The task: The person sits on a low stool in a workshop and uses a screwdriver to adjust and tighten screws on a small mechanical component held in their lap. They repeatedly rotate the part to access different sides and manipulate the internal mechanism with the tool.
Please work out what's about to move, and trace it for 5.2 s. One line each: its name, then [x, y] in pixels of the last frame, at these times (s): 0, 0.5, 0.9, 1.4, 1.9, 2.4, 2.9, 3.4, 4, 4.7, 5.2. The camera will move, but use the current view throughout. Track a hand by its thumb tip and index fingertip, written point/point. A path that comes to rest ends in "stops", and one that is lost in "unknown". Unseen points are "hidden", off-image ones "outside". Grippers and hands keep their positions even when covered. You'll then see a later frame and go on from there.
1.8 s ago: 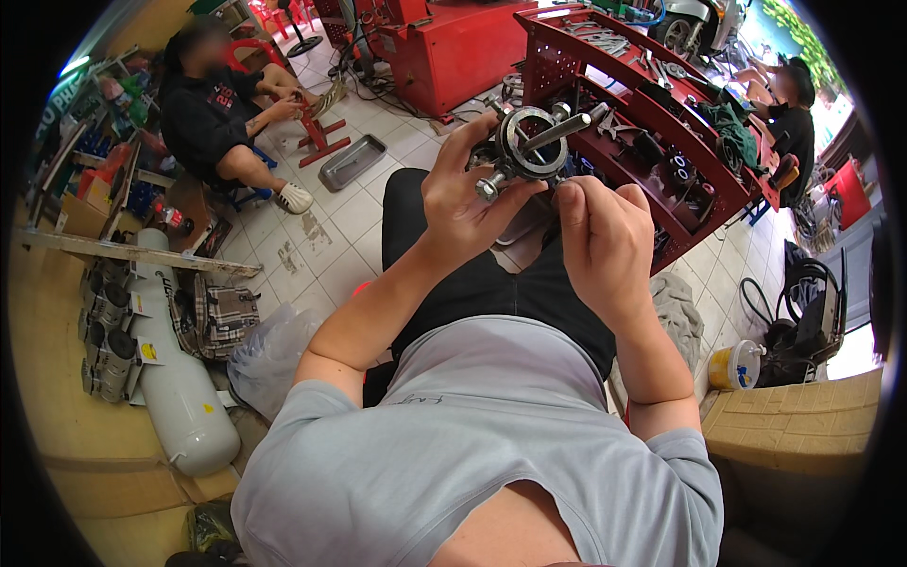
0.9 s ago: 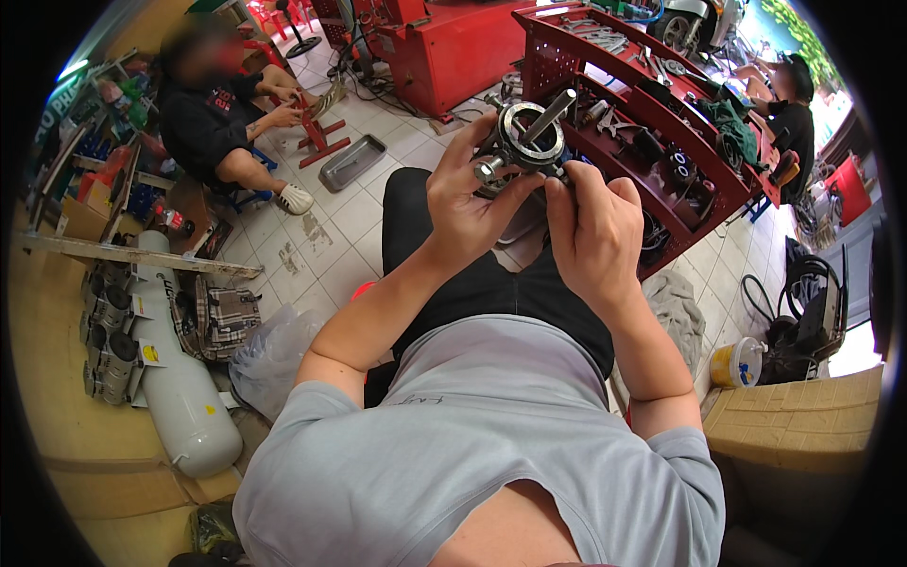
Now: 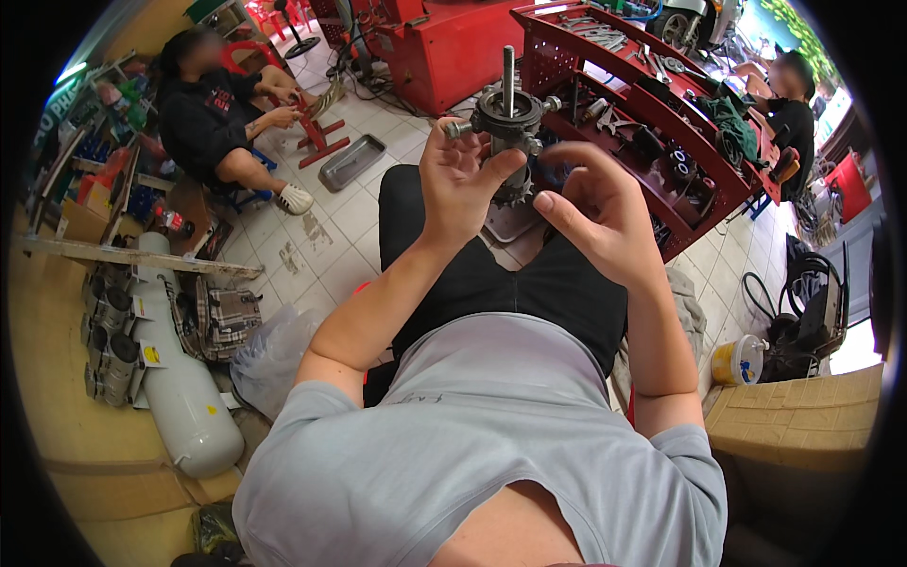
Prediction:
metal puller assembly with threaded rod, side bolts and sprocket: [509, 142] [513, 142] [525, 149] [526, 149] [526, 149] [528, 163] [527, 170] [538, 178] [543, 163] [553, 203] [557, 189]
left hand: [521, 159]/[481, 128] [529, 165]/[489, 134] [537, 187]/[486, 164] [538, 189]/[485, 168] [544, 175]/[492, 158] [539, 183]/[508, 158] [527, 163]/[506, 138] [528, 159]/[546, 143] [542, 207]/[514, 130] [535, 246]/[523, 174] [538, 241]/[538, 119]
right hand: [536, 199]/[541, 158] [544, 181]/[559, 158] [551, 183]/[565, 168] [549, 192]/[570, 165] [556, 172]/[569, 155] [556, 160]/[565, 149] [585, 136]/[583, 127] [585, 138]/[590, 159] [603, 139]/[580, 161] [533, 277]/[586, 125] [538, 247]/[583, 132]

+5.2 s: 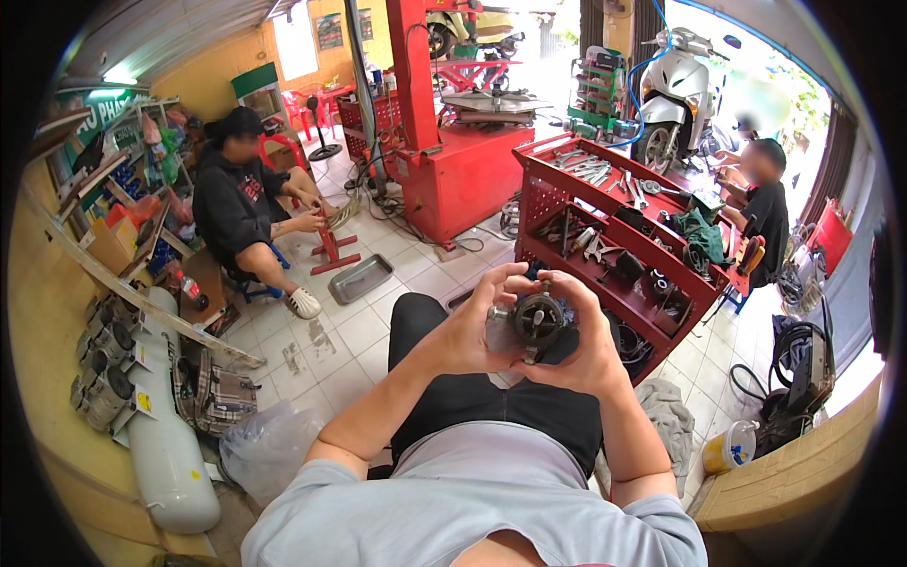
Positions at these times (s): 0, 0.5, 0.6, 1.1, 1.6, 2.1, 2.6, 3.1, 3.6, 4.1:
metal puller assembly with threaded rod, side bolts and sprocket: [536, 320] [527, 331] [522, 333] [542, 339] [537, 331] [534, 331] [537, 335] [537, 336] [502, 305] [527, 293]
left hand: [521, 361]/[524, 266] [512, 410]/[533, 290] [516, 410]/[532, 292] [545, 413]/[556, 300] [554, 392]/[550, 283] [553, 389]/[551, 286] [552, 382]/[549, 305] [551, 378]/[549, 327] [492, 326]/[480, 272] [435, 294]/[474, 248]
right hand: [520, 365]/[554, 277] [511, 378]/[544, 291] [510, 375]/[543, 286] [532, 379]/[579, 259] [604, 353]/[590, 245] [596, 367]/[582, 251] [582, 349]/[577, 253] [564, 356]/[572, 254] [527, 363]/[532, 268] [549, 296]/[558, 271]

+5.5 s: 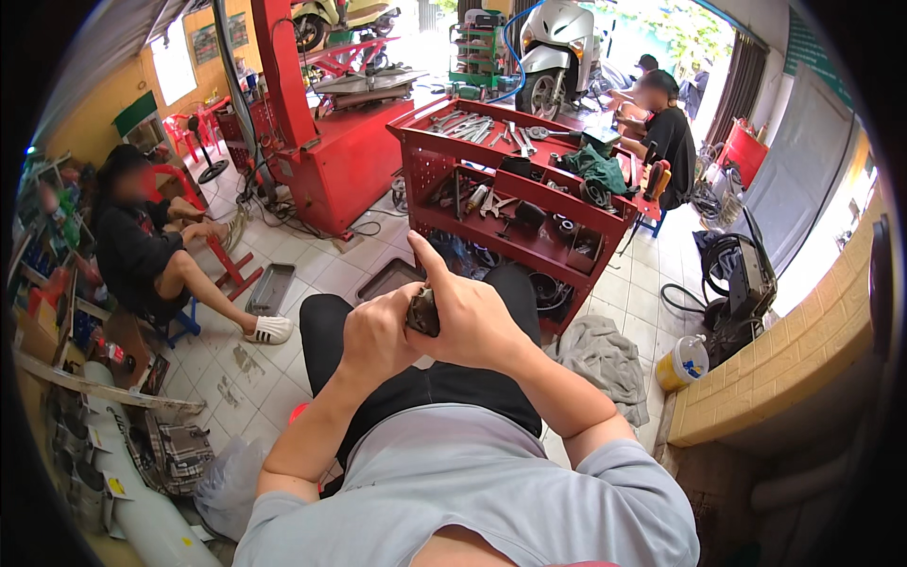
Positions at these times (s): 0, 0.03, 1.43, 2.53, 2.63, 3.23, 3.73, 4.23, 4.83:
metal puller assembly with threaded rod, side bolts and sprocket: [422, 313] [423, 312] [415, 332] [418, 313] [416, 310] [416, 322] [363, 284] [351, 307] [350, 301]
left hand: [431, 322]/[419, 277] [430, 322]/[418, 278] [433, 352]/[416, 329] [440, 330]/[414, 304] [435, 327]/[410, 303] [439, 344]/[425, 318] [346, 250]/[360, 247] [390, 296]/[358, 273] [387, 295]/[358, 268]
right hand: [414, 331]/[422, 229] [414, 332]/[421, 232] [416, 304]/[444, 316] [425, 280]/[453, 302] [426, 282]/[453, 302] [424, 301]/[453, 307] [431, 296]/[446, 296] [412, 299]/[440, 304] [412, 295]/[440, 312]

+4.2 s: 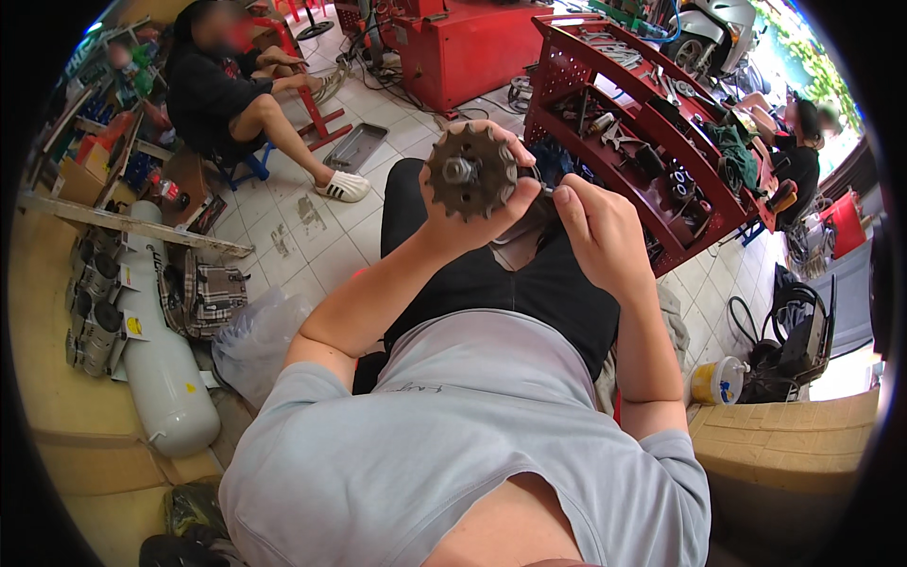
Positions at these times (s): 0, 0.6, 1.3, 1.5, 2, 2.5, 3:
metal puller assembly with threaded rod, side bolts and sprocket: [482, 176] [482, 170] [494, 230] [492, 229] [517, 250] [539, 248] [566, 239]
left hand: [538, 179]/[509, 140] [531, 178]/[509, 135] [553, 240]/[521, 187] [553, 243]/[522, 187] [567, 260]/[548, 220] [565, 276]/[563, 266] [555, 219]/[559, 201]
right hand: [553, 192]/[576, 211] [555, 188]/[572, 219] [550, 199]/[566, 210] [548, 201]/[565, 215] [556, 189]/[546, 203] [590, 190]/[517, 166] [591, 202]/[577, 159]

